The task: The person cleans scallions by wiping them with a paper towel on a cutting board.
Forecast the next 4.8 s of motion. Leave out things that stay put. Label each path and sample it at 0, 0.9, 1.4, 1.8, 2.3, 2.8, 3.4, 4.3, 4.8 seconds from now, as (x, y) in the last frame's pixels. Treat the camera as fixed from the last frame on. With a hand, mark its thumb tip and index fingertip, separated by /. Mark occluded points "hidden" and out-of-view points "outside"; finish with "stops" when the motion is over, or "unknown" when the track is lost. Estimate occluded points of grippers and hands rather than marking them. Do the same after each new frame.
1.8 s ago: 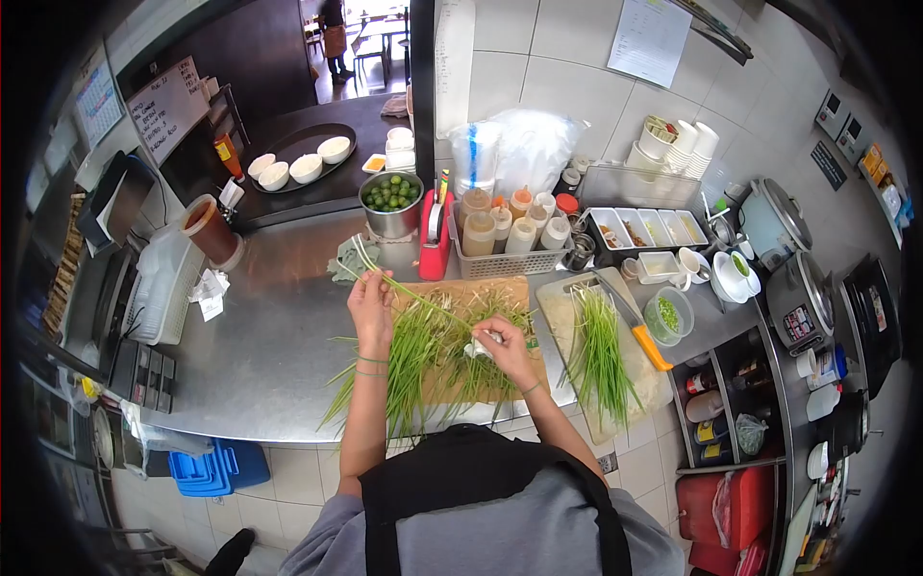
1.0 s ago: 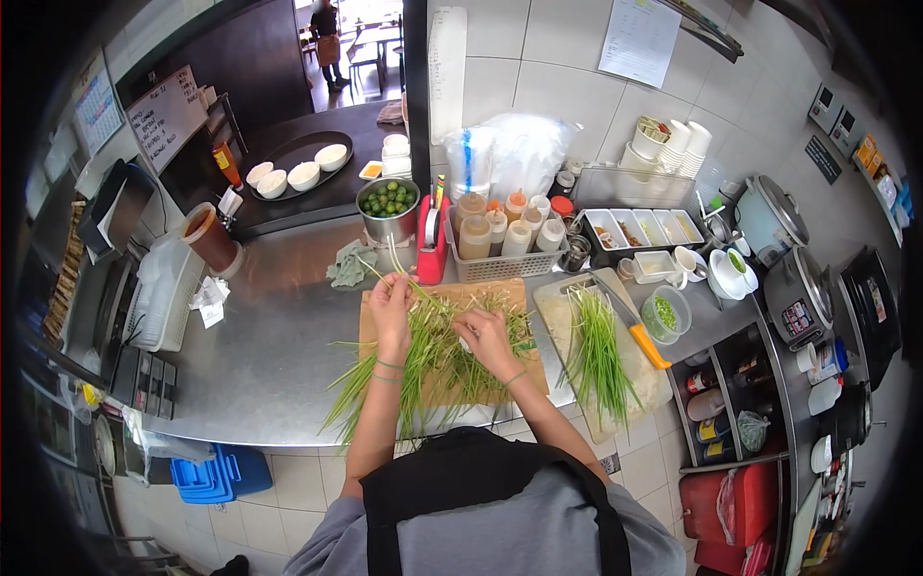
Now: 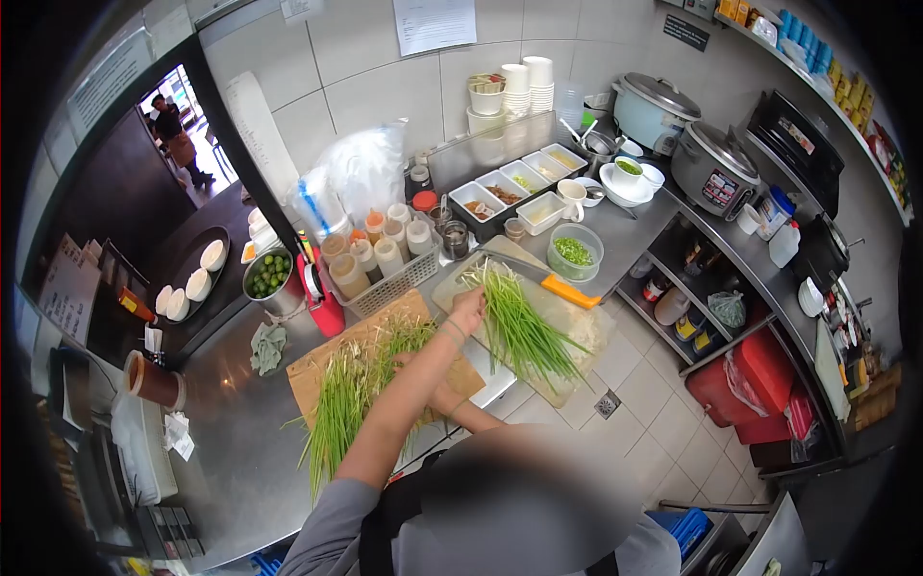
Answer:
crumpled white paper towel: (404, 367) (415, 358) (396, 370) (375, 380) (399, 367) (414, 354) (397, 377) (395, 364) (394, 355)
green scallion with white bulb: hidden hidden (295, 398) (342, 368) (348, 389) (340, 406) (358, 390) (349, 377) (384, 373)
left hand: (481, 287)/(484, 292) (319, 372)/(314, 370) (305, 379)/(303, 378) (353, 356)/(352, 352) (356, 381)/(356, 378) (345, 400)/(346, 398) (365, 377)/(367, 376) (353, 370)/(353, 360) (380, 362)/(384, 358)
right hand: (398, 373)/(398, 361) (407, 341)/(410, 337) (382, 355)/(384, 352) (357, 362)/(364, 364) (381, 347)/(385, 347) (397, 335)/(403, 335) (373, 361)/(377, 363) (375, 345)/(380, 349) (395, 330)/(385, 330)

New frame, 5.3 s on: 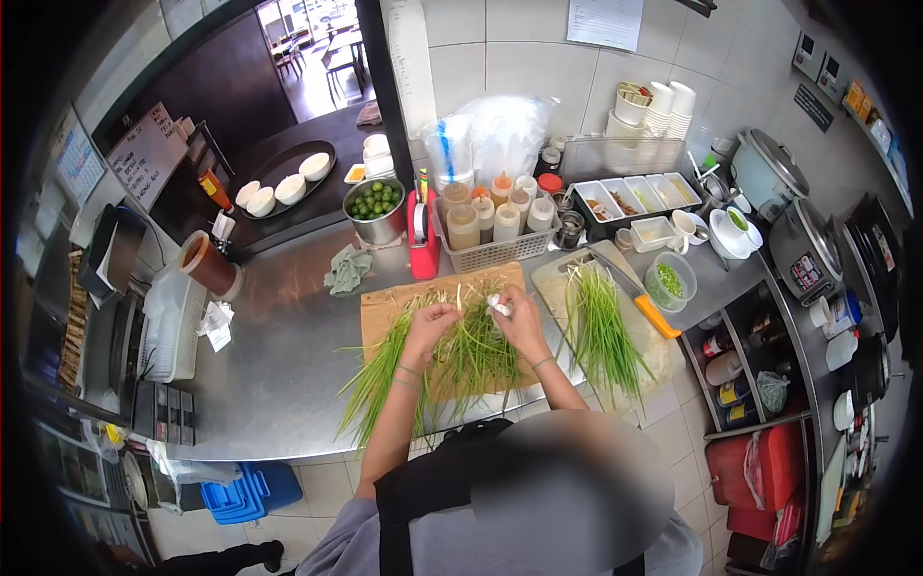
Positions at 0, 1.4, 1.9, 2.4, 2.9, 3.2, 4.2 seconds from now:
crumpled white paper towel: (498, 305) (490, 343) (494, 343) (503, 334) (512, 324) (517, 318) (504, 319)
green scallion with white bulb: (459, 320) (437, 297) (444, 294) (586, 294) (610, 318) hidden hidden
left hand: (460, 315)/(460, 314) (402, 272)/(402, 272) (409, 274)/(408, 273) (566, 261)/(567, 263) (605, 299)/(601, 284) (511, 324)/(508, 300) (370, 341)/(370, 342)
right hand: (497, 308)/(505, 302) (469, 322)/(467, 316) (490, 314)/(486, 317) (493, 335)/(498, 335) (504, 336)/(507, 329) (527, 306)/(522, 296) (509, 318)/(517, 318)

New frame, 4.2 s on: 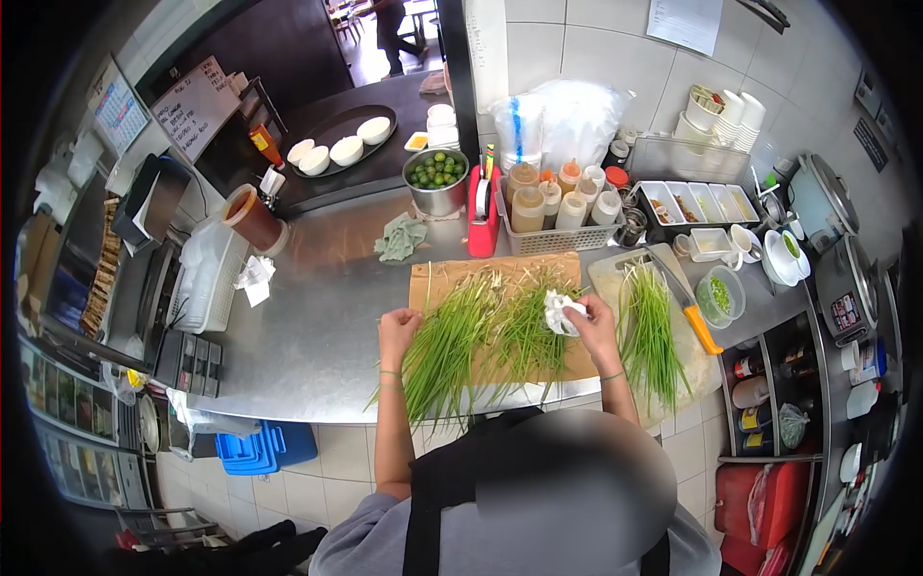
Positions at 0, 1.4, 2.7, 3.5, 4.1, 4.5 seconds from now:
crumpled white paper towel: (561, 311) (550, 327) (548, 335) (558, 312) (533, 324) (549, 313)
green scallion with white bulb: (410, 328) (516, 320) (511, 298) (513, 324) (518, 323) (522, 333)
left hand: (418, 315)/(418, 316) (521, 315)/(522, 313) (513, 297)/(512, 291) (515, 327)/(516, 319) (518, 321)/(521, 317) (523, 334)/(525, 329)
right hand: (566, 311)/(574, 312) (539, 304)/(542, 304) (537, 316)/(535, 315) (550, 281)/(550, 281) (530, 305)/(522, 303) (549, 294)/(546, 287)

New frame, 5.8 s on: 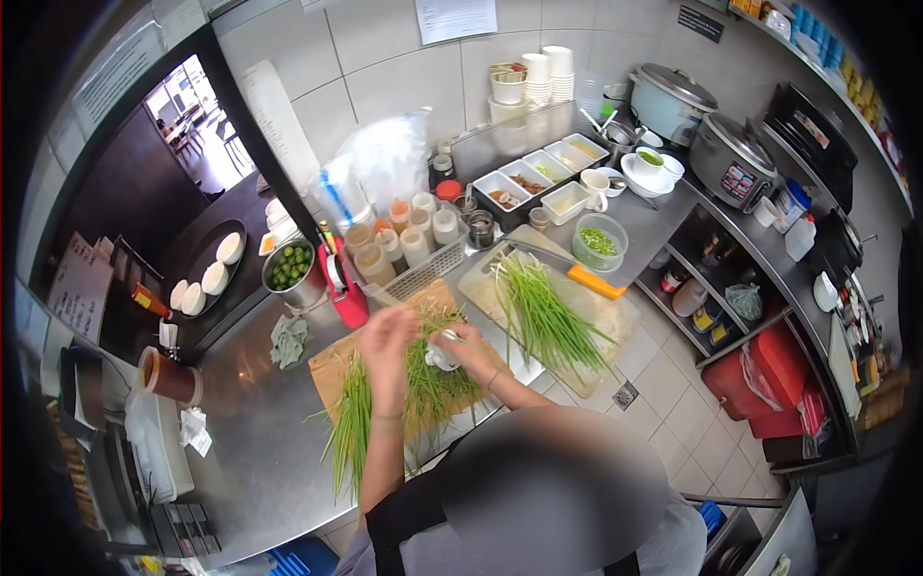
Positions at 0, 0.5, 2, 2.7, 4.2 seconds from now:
crumpled white paper towel: (443, 351) (437, 350) (418, 348) (427, 346) (393, 356)
green scallion with white bulb: (418, 325) (530, 303) hidden hidden hidden
thin green scallion: hidden hidden (390, 358) (411, 355) (375, 336)
left hand: (406, 316)/(407, 310) (517, 290)/(502, 281) (392, 360)/(387, 353) (414, 347)/(416, 347) (367, 332)/(367, 332)
right hand: (436, 338)/(437, 343) (435, 365)/(435, 355) (419, 337)/(413, 328) (422, 329)/(420, 326) (394, 347)/(393, 339)

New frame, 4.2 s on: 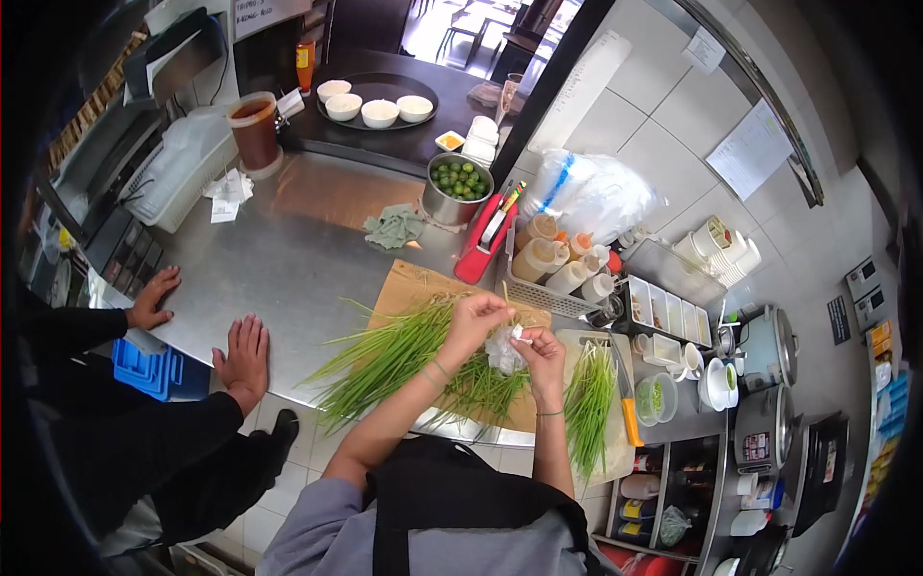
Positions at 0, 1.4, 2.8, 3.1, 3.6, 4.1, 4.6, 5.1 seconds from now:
crumpled white paper towel: (505, 347) (521, 355) (539, 357) (542, 359) (524, 351) (525, 358) (517, 358) (549, 351)
thin green scallion: (511, 320) (503, 372) hidden hidden hidden hidden hidden hidden
green scallion with white bulb: hidden hidden (390, 316) (413, 305) (504, 350) (503, 354) (496, 353) (477, 355)
left hand: (509, 311)/(508, 310) (505, 367)/(500, 363) (400, 311)/(398, 308) (417, 305)/(416, 304) (498, 351)/(498, 350) (507, 357)/(505, 351) (494, 357)/(491, 349) (479, 358)/(475, 352)
right hand: (513, 342)/(520, 336) (534, 341)/(537, 338) (559, 345)/(559, 343) (558, 347)/(559, 345) (529, 348)/(531, 347) (531, 347)/(532, 343) (524, 341)/(523, 345) (558, 329)/(557, 329)

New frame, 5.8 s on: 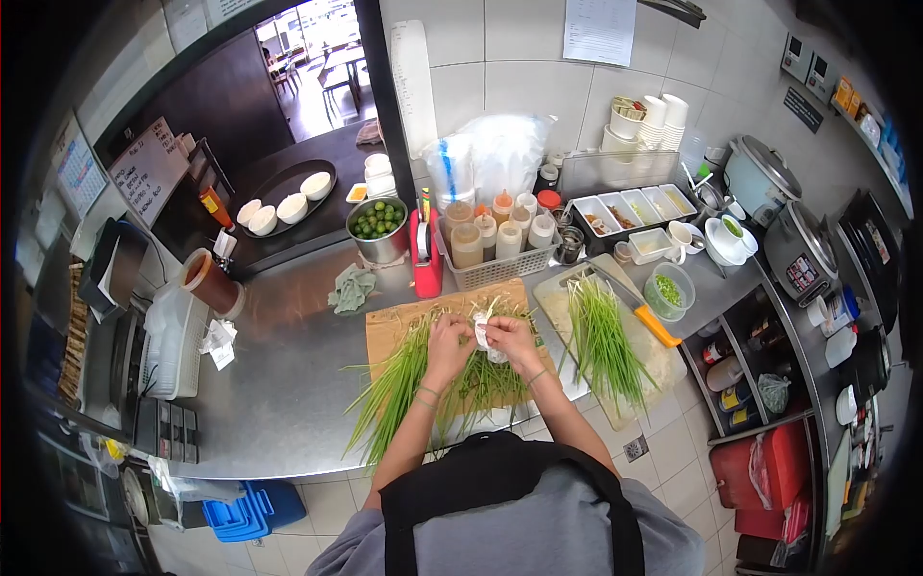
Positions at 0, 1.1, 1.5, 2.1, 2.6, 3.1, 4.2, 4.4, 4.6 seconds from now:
crumpled white paper towel: (489, 336) (486, 326) (498, 318) (489, 327) (495, 322) (489, 333) (485, 343) (490, 333) (492, 332)
green scallion with white bulb: (470, 333) (469, 338) (470, 345) (472, 347) (473, 347) (469, 329) (432, 305) (425, 300) (424, 298)
left hand: (474, 341)/(471, 337) (476, 337)/(470, 334) (476, 347)/(470, 343) (476, 349)/(470, 346) (476, 347)/(469, 344) (469, 322)/(466, 322) (400, 280)/(404, 280) (387, 283)/(391, 282) (386, 277)/(390, 278)
right hand: (483, 327)/(484, 329) (485, 325)/(480, 326) (501, 310)/(497, 310) (491, 320)/(492, 323) (500, 312)/(501, 316) (491, 322)/(484, 320) (478, 335)/(482, 339) (493, 317)/(490, 316) (488, 326)/(484, 326)

